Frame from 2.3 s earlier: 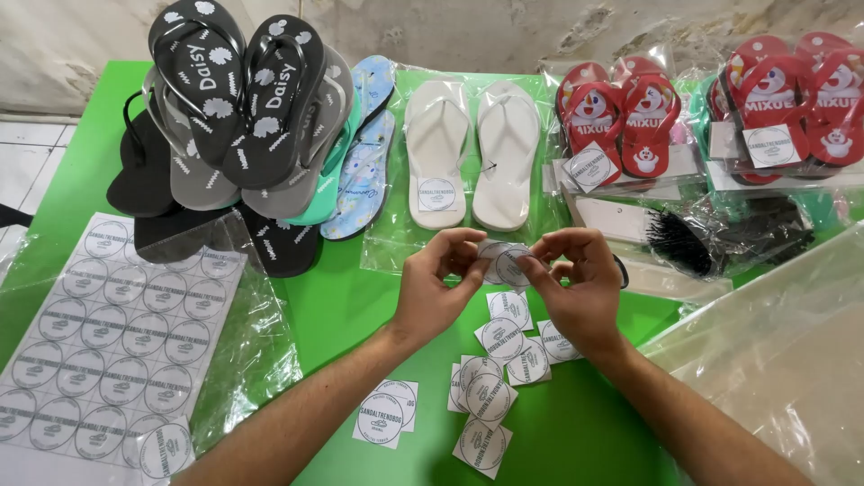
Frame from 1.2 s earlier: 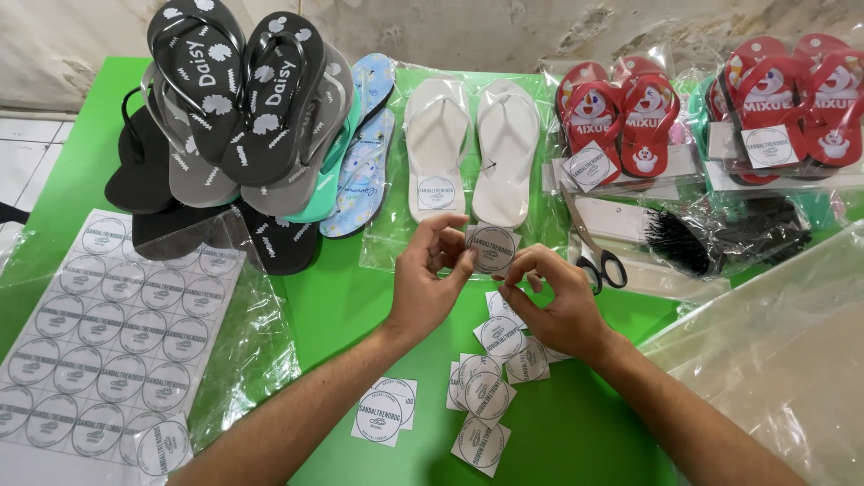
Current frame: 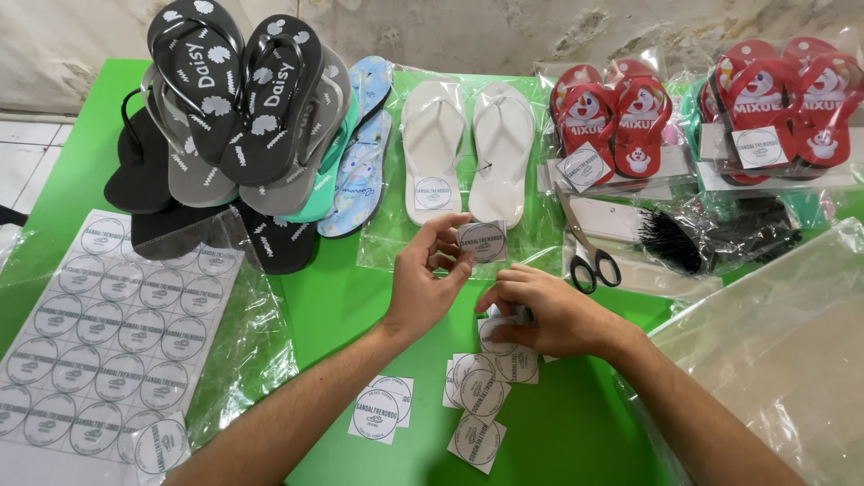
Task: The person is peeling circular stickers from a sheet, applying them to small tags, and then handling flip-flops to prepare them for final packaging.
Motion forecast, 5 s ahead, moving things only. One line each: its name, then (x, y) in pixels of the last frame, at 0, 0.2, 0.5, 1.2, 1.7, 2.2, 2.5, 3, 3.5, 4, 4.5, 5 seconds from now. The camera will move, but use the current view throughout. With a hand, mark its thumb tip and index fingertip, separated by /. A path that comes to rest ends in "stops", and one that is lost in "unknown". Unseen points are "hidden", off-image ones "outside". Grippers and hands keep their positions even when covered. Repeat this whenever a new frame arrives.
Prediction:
stack of square logo stickers: (482, 242) (482, 242) (482, 243) (501, 258) (493, 296) (482, 271) (473, 268) (489, 288) (487, 288) (491, 291) (502, 271) (470, 243)
square white logo sticker: (498, 333) (504, 327) (509, 271) (511, 257) hidden hidden hidden hidden hidden hidden hidden hidden
left hand: (469, 258)/(467, 218) (468, 259)/(465, 218) (469, 258)/(466, 218) (494, 281)/(484, 228) (491, 336)/(515, 248) (480, 255)/(502, 270) (472, 252)/(507, 254) (465, 258)/(517, 270) (457, 257)/(515, 283) (477, 265)/(521, 280) (482, 272)/(483, 269) (450, 248)/(450, 247)
right hand: (491, 339)/(498, 315) (492, 330)/(500, 320) (524, 274)/(525, 258) (509, 274)/(528, 263) (507, 313)/(529, 262) (491, 305)/(515, 244) (491, 292)/(511, 237) (479, 300)/(486, 250) (479, 306)/(484, 256) (477, 306)/(485, 259) (490, 289)/(503, 240) (495, 311)/(500, 293)

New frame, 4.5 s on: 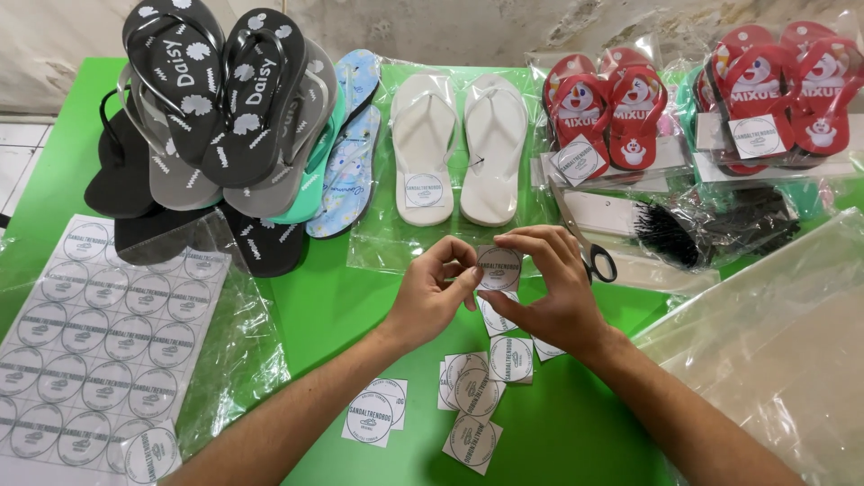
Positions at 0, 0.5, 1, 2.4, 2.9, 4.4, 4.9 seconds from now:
stack of square logo stickers: (497, 269) (464, 240) (466, 241) (497, 254) (498, 256) (483, 246) (491, 255)
square white logo sticker: (497, 315) (497, 315) (496, 311) (501, 252) hidden hidden hidden
square white logo sticker: (510, 358) (510, 358) (510, 358) (510, 358) (510, 358) (499, 336) (514, 254)
left hand: (477, 269)/(478, 267) (444, 245)/(445, 244) (448, 246)/(446, 244) (477, 262)/(473, 257) (477, 263)/(475, 256) (466, 253)/(463, 250) (475, 266)/(469, 261)
right hand: (485, 287)/(498, 237) (490, 309)/(495, 291) (484, 317)/(492, 296) (518, 246)/(516, 237) (513, 251)/(518, 250) (491, 326)/(499, 309) (524, 243)/(546, 235)

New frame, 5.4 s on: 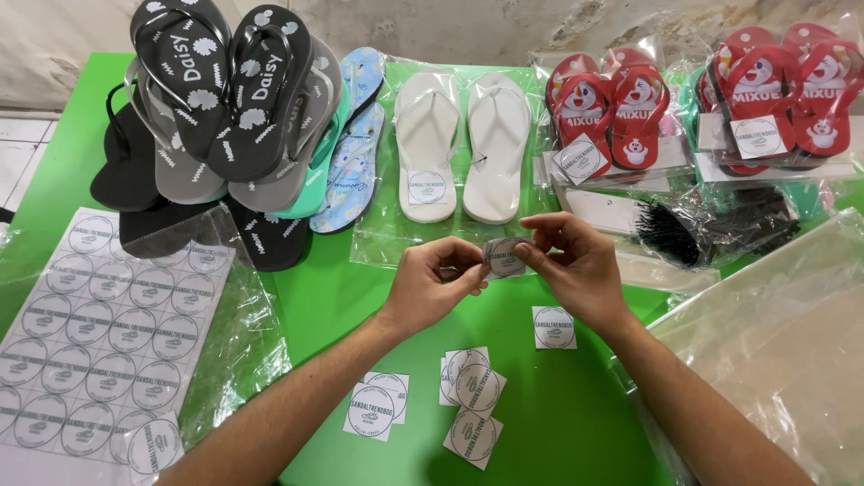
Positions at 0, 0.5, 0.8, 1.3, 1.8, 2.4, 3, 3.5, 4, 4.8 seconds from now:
stack of square logo stickers: (504, 258) (501, 259) (501, 257) (497, 254) (498, 256) (495, 252) (489, 247) (491, 249) (495, 253) (506, 263)
square white logo sticker: (553, 328) (553, 328) (553, 328) (551, 327) (549, 325) (538, 321) (529, 319) (525, 327) (527, 267) (512, 261)
left hand: (482, 270)/(484, 262) (484, 271)/(484, 262) (479, 265)/(475, 258) (479, 264)/(474, 259) (480, 264)/(473, 259) (478, 260)/(471, 254) (473, 256)/(465, 250) (475, 257)/(467, 252) (480, 263)/(472, 257) (484, 276)/(487, 266)
right hand: (518, 248)/(524, 226) (515, 254)/(521, 245) (512, 292)/(519, 269) (543, 353)/(536, 308) (538, 350)/(541, 304) (522, 345)/(524, 298) (511, 339)/(518, 301) (511, 322)/(519, 300) (525, 263)/(535, 260) (506, 268)/(529, 239)

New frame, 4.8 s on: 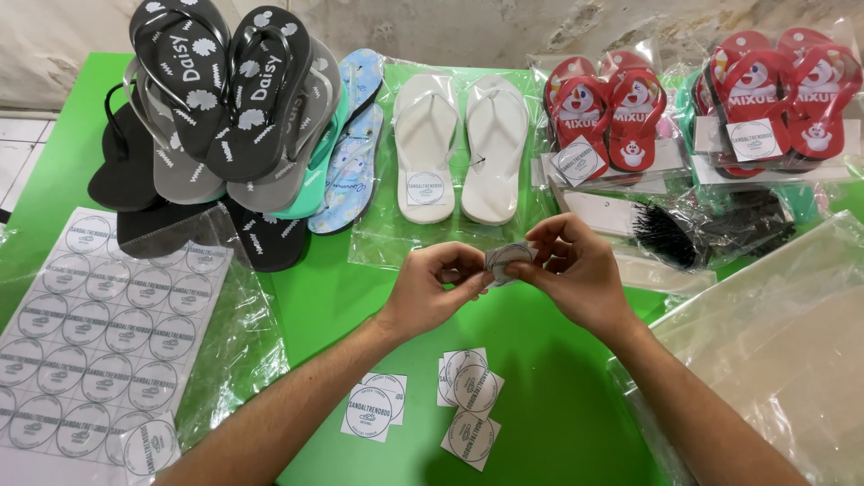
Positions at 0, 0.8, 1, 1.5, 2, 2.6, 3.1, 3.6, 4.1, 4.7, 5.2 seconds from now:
stack of square logo stickers: (506, 263) (504, 262) (504, 265) (491, 295) (492, 285) (490, 284) (463, 252) (466, 257) (467, 258) (471, 265) (485, 267)
square white logo sticker: (477, 387) (477, 387) (477, 387) (477, 387) (477, 387) (477, 387) (477, 387) (475, 387) (490, 346) (499, 285) (503, 257)
left hand: (484, 276)/(487, 267) (485, 269)/(484, 232) (485, 269)/(484, 222) (479, 276)/(493, 275) (485, 267)/(491, 277) (485, 269)/(489, 277) (445, 234)/(460, 239) (449, 243)/(474, 240) (450, 240)/(466, 244) (462, 253)/(469, 250) (479, 281)/(461, 261)
right hand: (506, 269)/(529, 240) (516, 260)/(522, 237) (515, 261)/(523, 244) (499, 287)/(512, 269) (490, 294)/(505, 267) (479, 309)/(498, 281) (477, 364)/(487, 344) (490, 400)/(475, 370) (497, 331)/(487, 325) (513, 286)/(507, 262) (520, 267)/(526, 279)

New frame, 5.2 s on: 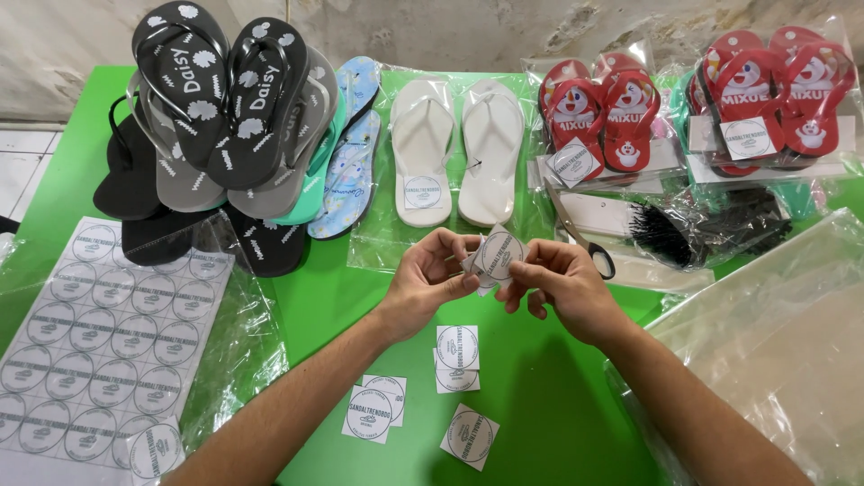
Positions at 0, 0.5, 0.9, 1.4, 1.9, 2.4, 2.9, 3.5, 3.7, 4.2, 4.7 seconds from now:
stack of square logo stickers: (481, 265) (488, 271) (487, 273) (483, 273) (487, 281) (485, 284) (467, 265) (469, 264) (471, 265) (479, 274) (483, 278)
square white logo sticker: (458, 347) (458, 347) (458, 347) (458, 347) (458, 347) (458, 347) (458, 347) (477, 347) (492, 320) (503, 268) (493, 271)
left hand: (474, 279)/(456, 259) (484, 295)/(464, 267) (485, 291)/(470, 268) (483, 293)/(470, 271) (482, 289)/(479, 271) (480, 292)/(477, 272) (462, 261)/(459, 251) (463, 264)/(462, 254) (462, 263)/(465, 253) (470, 270)/(474, 260) (477, 274)/(485, 266)
right hand: (515, 265)/(521, 277) (500, 279)/(511, 301) (495, 290)/(511, 313) (492, 294)/(520, 310) (478, 309)/(496, 288) (469, 321)/(493, 292) (461, 356)/(469, 325) (481, 353)/(484, 337) (491, 329)/(497, 319) (502, 275)/(499, 262) (502, 273)/(500, 260)

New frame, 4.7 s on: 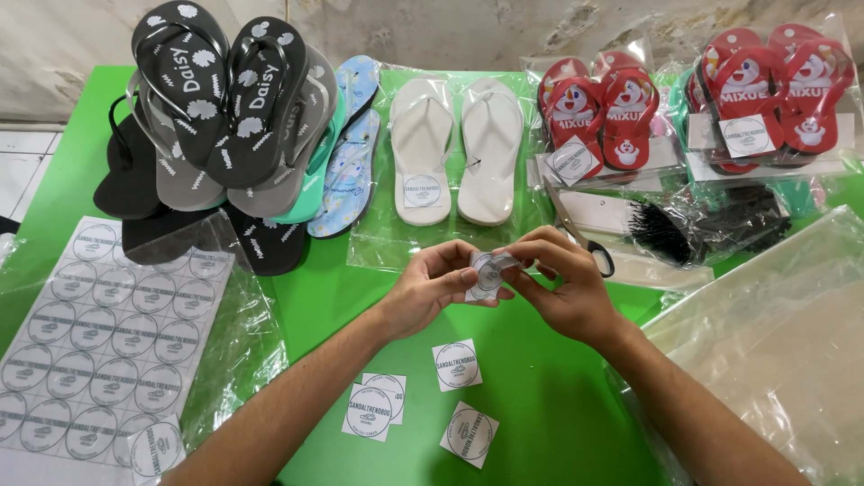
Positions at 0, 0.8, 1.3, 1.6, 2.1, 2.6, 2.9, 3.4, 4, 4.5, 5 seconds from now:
stack of square logo stickers: (483, 275) (481, 282) (482, 283) (474, 266) (472, 265) (470, 261) (469, 261) (468, 260) (471, 262) (484, 281) (484, 287)
square white logo sticker: (456, 364) (456, 364) (456, 364) (456, 364) (456, 364) (461, 353) (472, 351) (478, 355) (486, 342) (489, 276) hidden
left hand: (477, 271)/(485, 263) (479, 274)/(483, 263) (480, 276)/(479, 270) (470, 259)/(472, 259) (467, 259)/(470, 258) (465, 259)/(469, 255) (465, 259)/(470, 253) (463, 258)/(469, 253) (465, 261)/(471, 253) (474, 278)/(478, 268) (480, 286)/(483, 275)
right hand: (503, 270)/(501, 257) (474, 306)/(482, 269) (477, 304)/(486, 282) (491, 330)/(498, 316) (465, 389)/(476, 336) (475, 376)/(468, 341) (478, 372)/(468, 332) (481, 374)/(470, 353) (492, 336)/(500, 332) (500, 283)/(509, 281) (489, 288)/(496, 278)

